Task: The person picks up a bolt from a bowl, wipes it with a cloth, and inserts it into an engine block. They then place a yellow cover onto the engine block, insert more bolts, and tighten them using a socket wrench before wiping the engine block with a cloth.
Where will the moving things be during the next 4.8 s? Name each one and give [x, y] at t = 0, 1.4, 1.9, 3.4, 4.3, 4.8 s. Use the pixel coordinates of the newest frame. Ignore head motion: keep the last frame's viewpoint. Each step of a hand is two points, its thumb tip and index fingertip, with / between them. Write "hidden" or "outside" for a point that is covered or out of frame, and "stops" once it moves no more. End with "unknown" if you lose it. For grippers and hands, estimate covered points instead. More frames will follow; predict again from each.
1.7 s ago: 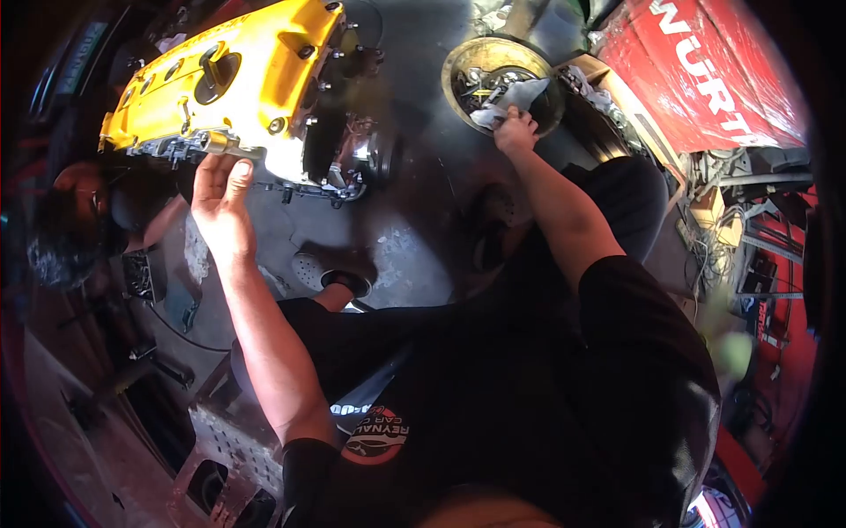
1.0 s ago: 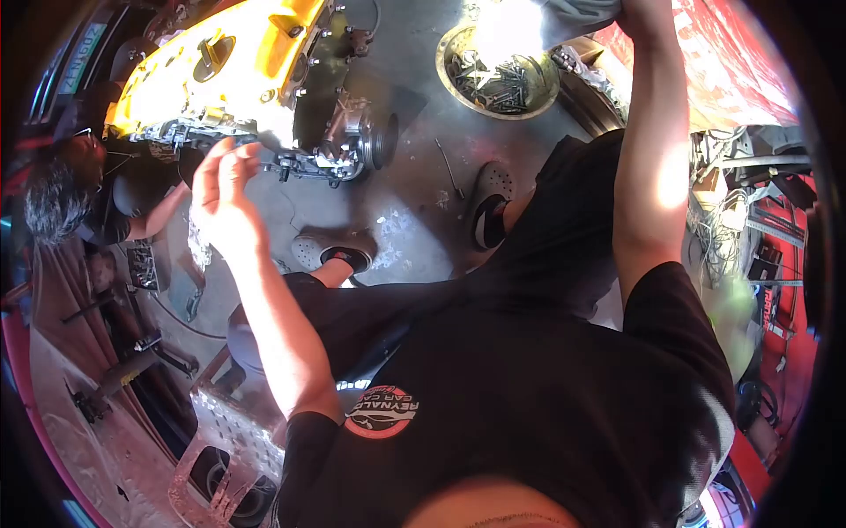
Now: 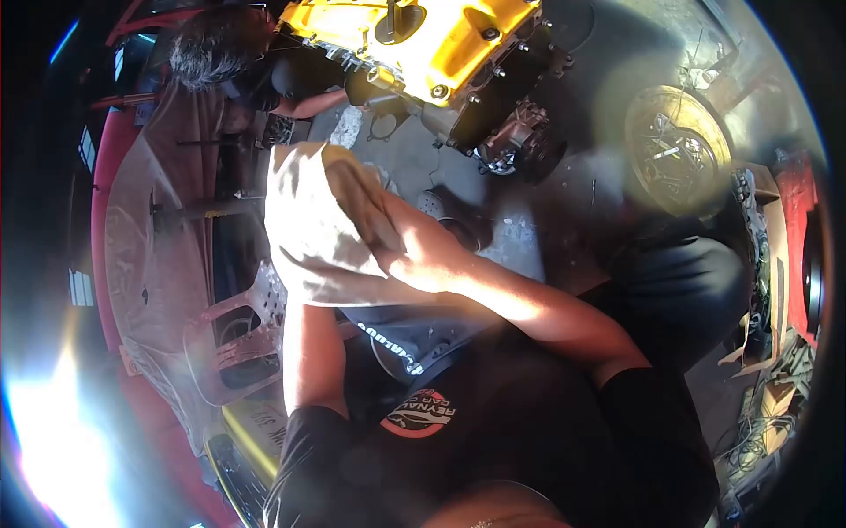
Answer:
light grey cloth rag: [324, 224] [331, 127] [324, 138] [347, 122] [390, 142] [391, 130]
left hand: [358, 199]/[341, 169] [324, 124]/[324, 95] [315, 132]/[319, 103] [376, 114]/[379, 91] [391, 96]/[383, 81] [382, 90]/[393, 84]
right hand: [367, 255]/[371, 188] [407, 186]/[419, 162] [393, 199]/[401, 165] [381, 193]/[397, 159] [381, 107]/[391, 94] [362, 103]/[378, 74]

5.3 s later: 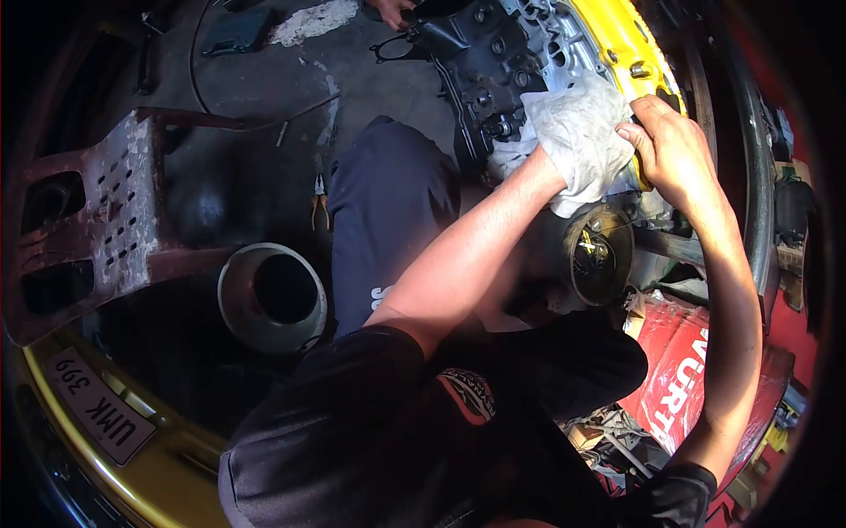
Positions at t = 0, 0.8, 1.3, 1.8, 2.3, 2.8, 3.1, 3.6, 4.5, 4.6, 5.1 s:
light grey cloth rag: [575, 139] [566, 135] [558, 137] [557, 132] [555, 131] [522, 150] [512, 129] [550, 139] [544, 135] [548, 132] [544, 137]
left hand: [638, 139]/[625, 116] [632, 140]/[632, 130] [633, 127]/[636, 122] [627, 131]/[634, 126] [617, 139]/[627, 118] [551, 144]/[545, 137] [535, 140]/[534, 115] [634, 144]/[627, 128] [624, 138]/[626, 131] [621, 134]/[620, 127] [630, 127]/[631, 123]
right hand: [626, 126]/[635, 111] [634, 139]/[624, 108] [615, 118]/[627, 113] [623, 129]/[621, 110] [618, 113]/[610, 79] [639, 61]/[626, 75] [630, 58]/[614, 63] [636, 60]/[629, 66] [628, 58]/[617, 67] [622, 61]/[614, 73] [619, 60]/[609, 65]

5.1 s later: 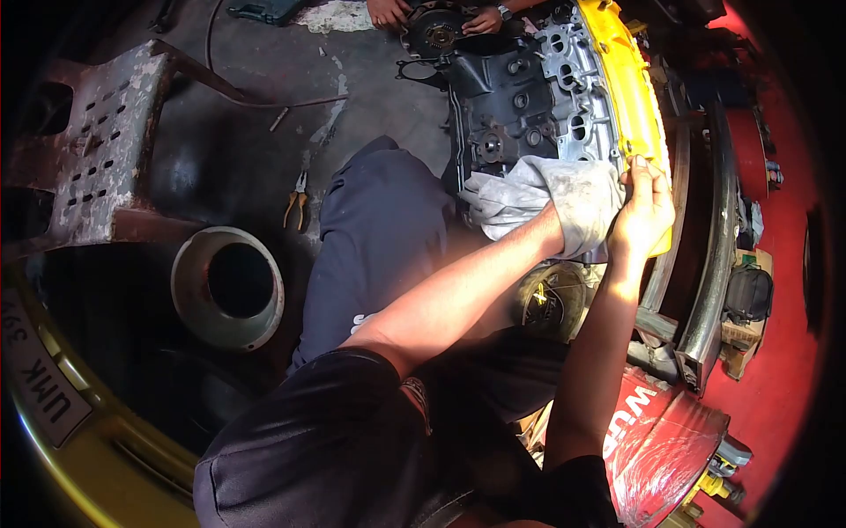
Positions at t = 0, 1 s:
left hand: [627, 211]/[629, 208] [626, 207]/[642, 191]
right hand: [641, 158]/[630, 159] [612, 165]/[612, 149]

